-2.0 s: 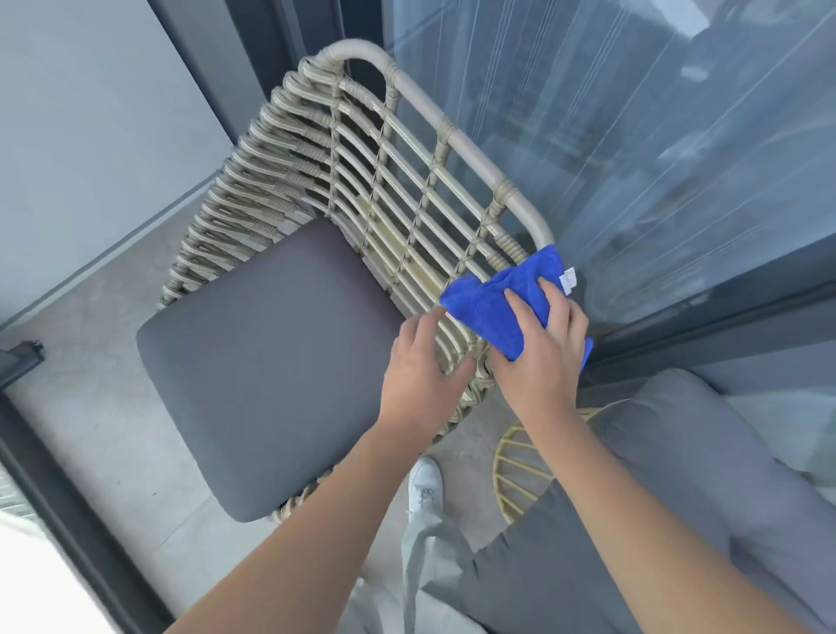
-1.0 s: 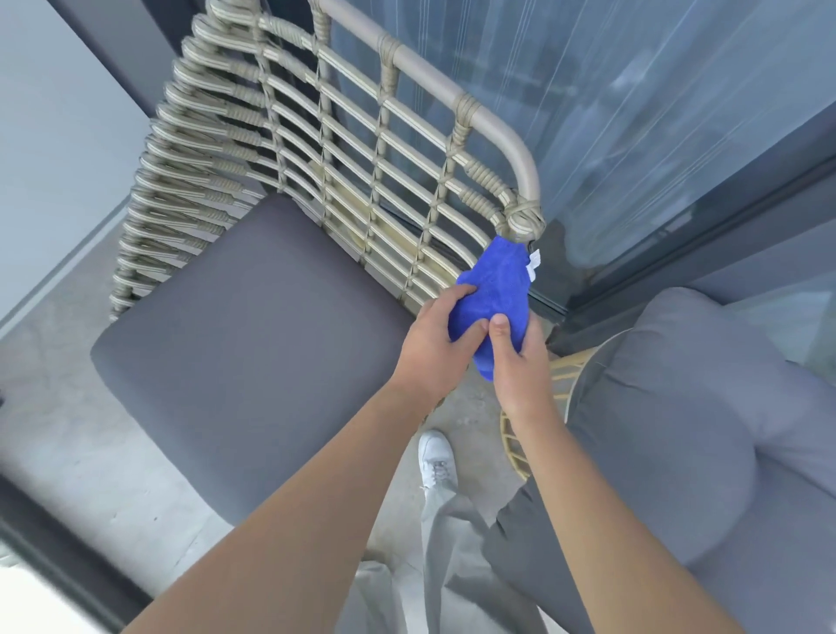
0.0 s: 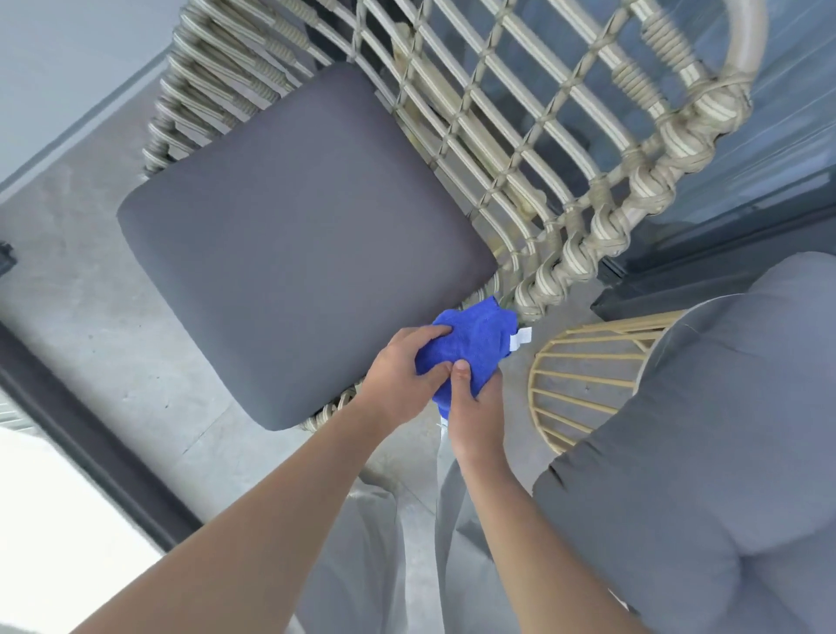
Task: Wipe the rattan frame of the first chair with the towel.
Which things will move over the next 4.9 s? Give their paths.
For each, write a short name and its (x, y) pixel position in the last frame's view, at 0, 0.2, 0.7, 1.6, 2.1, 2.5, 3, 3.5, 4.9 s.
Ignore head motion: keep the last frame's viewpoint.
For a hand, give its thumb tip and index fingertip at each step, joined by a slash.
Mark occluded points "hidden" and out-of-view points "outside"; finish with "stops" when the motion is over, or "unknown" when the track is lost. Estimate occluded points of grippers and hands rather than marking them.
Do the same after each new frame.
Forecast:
blue microfiber towel: (468, 349) (435, 372) (347, 418) (347, 212) hidden hidden hidden hidden outside
left hand: (445, 365)/(446, 329) (413, 383)/(417, 349) (330, 427)/(331, 396) (316, 186)/(274, 169) unknown
right hand: (463, 363)/(465, 358) (426, 378)/(426, 377) (343, 423)/(336, 428) (331, 213)/(339, 223) unknown

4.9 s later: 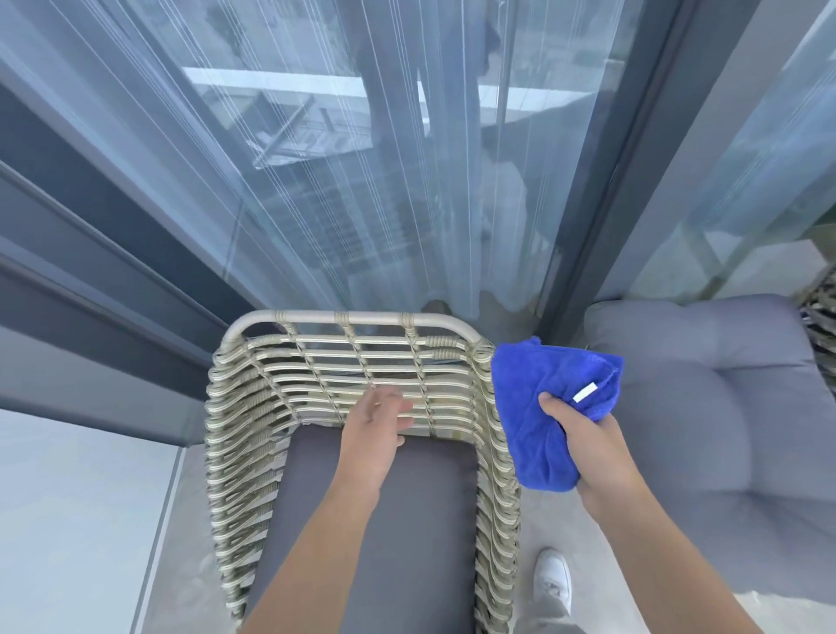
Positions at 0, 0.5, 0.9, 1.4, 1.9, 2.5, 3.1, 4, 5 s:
blue microfiber towel: (549, 405) (486, 443) (367, 462) (304, 447) (314, 465) (316, 490) (325, 488) (308, 451) (265, 622)
left hand: (396, 397)/(406, 394) (341, 442)/(354, 433) (239, 463)/(254, 458) (210, 552)/(223, 541) (230, 574)/(236, 560) (325, 561)/(284, 559) (341, 556)/(287, 558) (324, 568)/(289, 566) outside
right hand: (538, 397)/(539, 390) (477, 430)/(479, 421) (353, 451)/(358, 443) (291, 444)/(292, 441) (301, 467)/(305, 468) (330, 528)/(311, 488) (340, 493)/(312, 477) (314, 465)/(297, 445) outside/(247, 627)

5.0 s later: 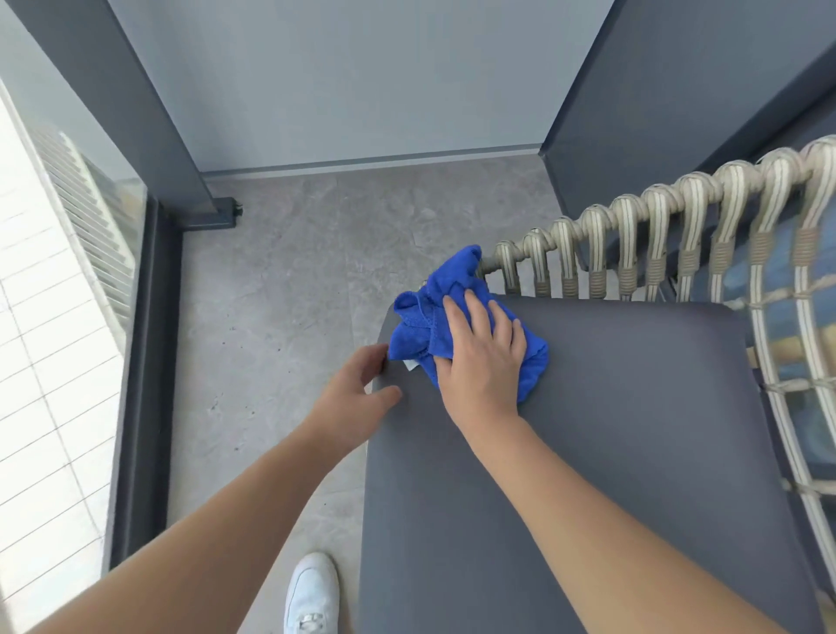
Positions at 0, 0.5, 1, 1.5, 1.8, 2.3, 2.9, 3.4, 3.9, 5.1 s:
blue microfiber towel: (460, 327) (556, 333) (717, 374) (724, 441) (755, 524) outside (720, 329) (684, 334) (689, 428) (714, 559)
left hand: (391, 392)/(398, 349) (467, 444)/(446, 361) (499, 452)/(485, 366) (500, 452)/(486, 368) stops
right hand: (440, 352)/(453, 301) (577, 355)/(575, 298) (706, 391)/(729, 354) (713, 482)/(737, 432) (736, 564)/(770, 516) outside (717, 336)/(702, 317) (655, 346)/(675, 305) (669, 452)/(667, 396) (755, 633)/(739, 554)

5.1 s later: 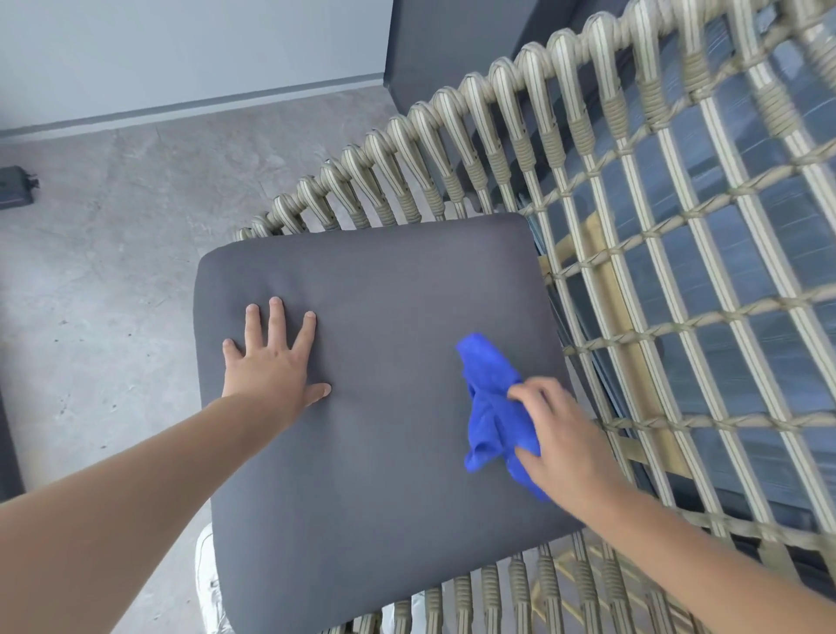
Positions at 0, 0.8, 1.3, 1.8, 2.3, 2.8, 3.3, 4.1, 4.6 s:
blue microfiber towel: (499, 416) (434, 246) (434, 314) (444, 432) (452, 509) (413, 264) (384, 254) (405, 413) (420, 528)
left hand: (331, 380)/(308, 309) (328, 378)/(306, 308) (329, 377)/(307, 306) (328, 379)/(306, 306) (328, 380)/(306, 308) (330, 380)/(309, 309) (328, 376)/(307, 306) (342, 451)/(316, 367) (337, 460)/(319, 368)
right hand: (528, 460)/(511, 406) (412, 275)/(415, 229) (411, 350)/(419, 290) (424, 476)/(430, 406) (452, 554)/(440, 490) (431, 296)/(424, 251) (367, 286)/(378, 232) (399, 463)/(404, 399) (439, 590)/(431, 524)

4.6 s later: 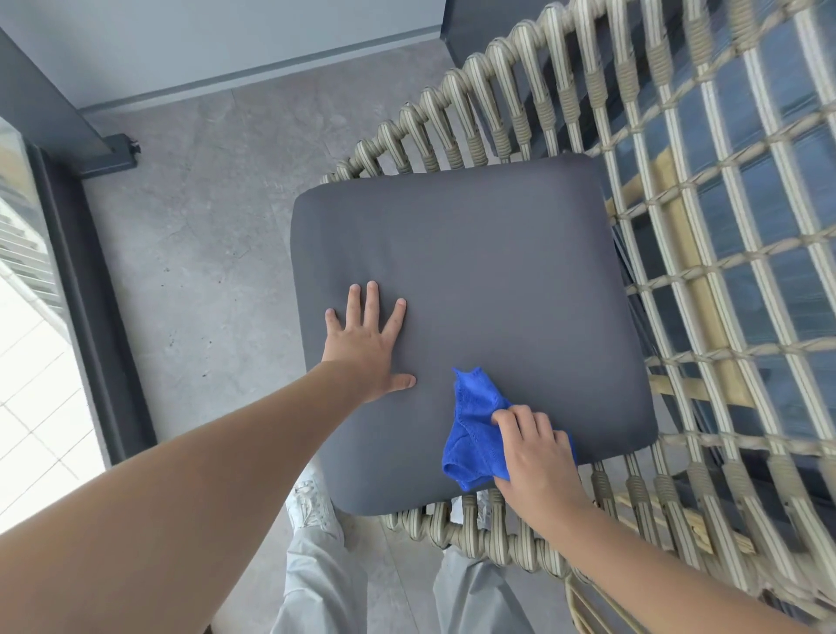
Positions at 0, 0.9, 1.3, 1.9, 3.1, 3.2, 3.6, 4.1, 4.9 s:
blue microfiber towel: (487, 435) (418, 192) (413, 208) (415, 234) (465, 454) (465, 452) (423, 247) (350, 212) (376, 301)
left hand: (415, 373)/(399, 294) (418, 370)/(401, 293) (416, 369)/(398, 293) (399, 376)/(379, 306) (402, 405)/(386, 339) (402, 407)/(387, 340) (390, 400)/(352, 335) (360, 355)/(335, 298) (357, 378)/(346, 332)
right hand: (503, 487)/(498, 431) (392, 224)/(401, 177) (407, 187)/(397, 188) (410, 269)/(413, 216) (478, 495)/(459, 437) (484, 484)/(459, 436) (450, 283)/(439, 236) (342, 226)/(346, 182) (386, 338)/(375, 290)

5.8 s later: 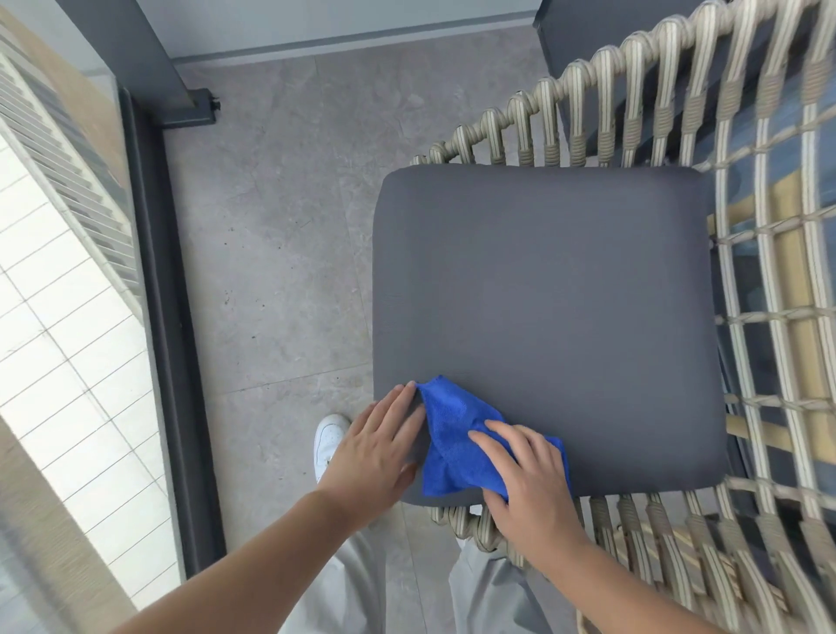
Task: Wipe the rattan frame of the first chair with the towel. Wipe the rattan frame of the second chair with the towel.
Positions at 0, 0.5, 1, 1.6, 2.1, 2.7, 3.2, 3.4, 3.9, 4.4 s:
blue microfiber towel: (475, 442) (439, 199) (388, 230) (397, 352) (419, 456) (498, 334) hidden hidden hidden hidden
left hand: (412, 479)/(420, 411) (390, 367)/(377, 326) (339, 371)/(326, 337) (366, 421)/(347, 377) (392, 502)/(386, 468) (467, 334)/(450, 287) unknown
right hand: (492, 485)/(475, 433) (454, 233)/(461, 185) (381, 256)/(375, 223) (394, 399)/(381, 353) (439, 508)/(411, 469) (520, 353)/(497, 302) unknown

